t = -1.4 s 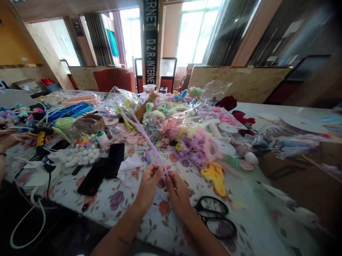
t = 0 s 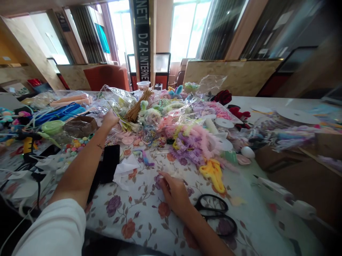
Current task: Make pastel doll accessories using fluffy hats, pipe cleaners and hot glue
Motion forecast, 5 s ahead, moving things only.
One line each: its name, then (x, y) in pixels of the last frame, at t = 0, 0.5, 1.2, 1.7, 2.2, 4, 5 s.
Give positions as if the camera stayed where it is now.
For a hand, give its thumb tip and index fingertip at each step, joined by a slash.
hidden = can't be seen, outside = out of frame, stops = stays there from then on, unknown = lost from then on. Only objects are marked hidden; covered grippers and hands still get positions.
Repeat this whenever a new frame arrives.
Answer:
black-handled scissors: (211, 213) (211, 213) (211, 213) (211, 213) (211, 213) (187, 189) (165, 170)
small white fluffy scrap: hidden hidden hidden hidden hidden (133, 157) (170, 174)
left hand: (122, 116)/(121, 116) (142, 142)/(145, 140) (146, 143)/(147, 143) (159, 141)/(167, 134) (147, 162)/(150, 154) (129, 148)/(134, 150) (167, 179)/(171, 164)
right hand: (162, 179)/(158, 173) (162, 180)/(158, 175) (161, 181)/(157, 181) (162, 181)/(158, 181) (167, 179)/(162, 176) (190, 191)/(185, 183) (165, 173)/(165, 167)

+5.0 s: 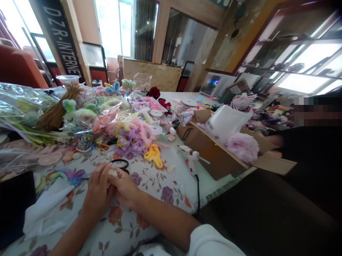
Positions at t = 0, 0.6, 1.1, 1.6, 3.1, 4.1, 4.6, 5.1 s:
left hand: (112, 180)/(112, 163) (112, 179)/(110, 166) (109, 176)/(109, 165) (108, 174)/(108, 165) (105, 175)/(110, 167) (8, 131)/(16, 130) (15, 122)/(22, 129) (21, 138)/(13, 147)
right hand: (104, 176)/(106, 169) (170, 115)/(169, 113) (168, 127)/(169, 124) (170, 127)/(171, 123) (159, 105)/(165, 106) (102, 185)/(96, 184) stops

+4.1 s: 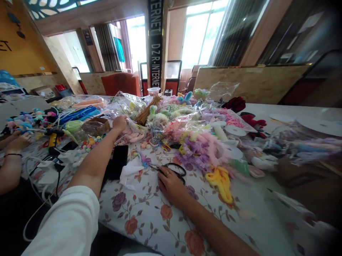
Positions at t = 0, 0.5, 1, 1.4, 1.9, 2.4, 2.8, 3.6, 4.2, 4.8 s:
pink doll face: hidden hidden hidden hidden hidden hidden hidden hidden (125, 129) (166, 161)
left hand: (126, 121)/(128, 121) (131, 117)/(131, 121) (132, 127)/(127, 130) (129, 139)/(120, 142) (130, 145)/(134, 136) (128, 143)/(126, 141) (128, 141)/(130, 137) (138, 142)/(136, 140) (125, 129)/(124, 128) (168, 162)/(164, 158)
right hand: (161, 180)/(157, 177) (161, 179)/(157, 177) (160, 180)/(156, 177) (160, 180)/(156, 177) (161, 180)/(157, 177) (161, 180)/(157, 177) (161, 180)/(157, 177) (161, 180)/(157, 177) (161, 181)/(157, 177) (178, 163)/(172, 163)

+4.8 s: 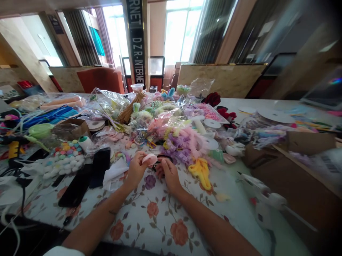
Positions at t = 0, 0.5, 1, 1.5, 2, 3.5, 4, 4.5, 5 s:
pink doll face: (150, 159) (154, 162) (154, 163) (156, 162) (156, 161) (154, 164) stops
pink doll face: hidden hidden hidden hidden hidden hidden hidden (104, 129) (136, 150)
pink doll face: hidden hidden hidden hidden hidden hidden hidden (104, 128) (137, 148)
left hand: (151, 159)/(148, 156) (148, 161)/(149, 155) (151, 161)/(153, 158) (151, 161)/(153, 159) (132, 148)/(135, 147) (116, 137)/(113, 137) unknown
right hand: (162, 160)/(157, 160) (156, 165)/(157, 158) (160, 162)/(156, 157) stops

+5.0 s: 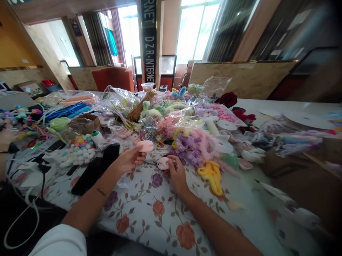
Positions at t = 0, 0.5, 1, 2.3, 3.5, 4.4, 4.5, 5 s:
black-handled scissors: (168, 161) (168, 161) (168, 161) (168, 161) (168, 161) (168, 161) (169, 167) (167, 177)
pink doll face: (164, 164) (158, 174) (158, 177) (158, 177) hidden hidden hidden hidden
pink doll face: (145, 147) (153, 155) (158, 167) (151, 155) (111, 132) hidden hidden hidden
pink doll face: (145, 146) (154, 153) (162, 167) (167, 158) (173, 157) (165, 162) (155, 156) (152, 159)
left hand: (144, 146)/(144, 150) (152, 150)/(152, 161) (160, 164)/(156, 170) (155, 161)/(150, 149) (112, 133)/(110, 133) (165, 166)/(164, 163) (156, 158)/(155, 154) (150, 158)/(150, 155)
right hand: (169, 159)/(168, 158) (161, 166)/(158, 167) (159, 171)/(160, 165) (169, 162)/(169, 157) (173, 157)/(172, 158) (173, 165)/(168, 165) (170, 165)/(168, 162) (171, 180)/(175, 178)

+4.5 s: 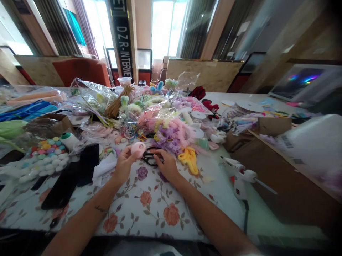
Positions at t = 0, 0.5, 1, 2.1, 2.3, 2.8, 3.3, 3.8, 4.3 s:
black-handled scissors: (151, 156) (151, 167) (162, 162) (161, 165) (161, 165) (162, 166) (162, 167) (165, 162) (164, 162)
right hand: (154, 156)/(151, 154) (156, 170)/(159, 167) (161, 165)/(164, 166) (165, 170)/(167, 169) (165, 170)/(167, 170) (167, 171)/(167, 170) (166, 171)/(167, 171) (168, 166)/(171, 169) (166, 165)/(170, 168)

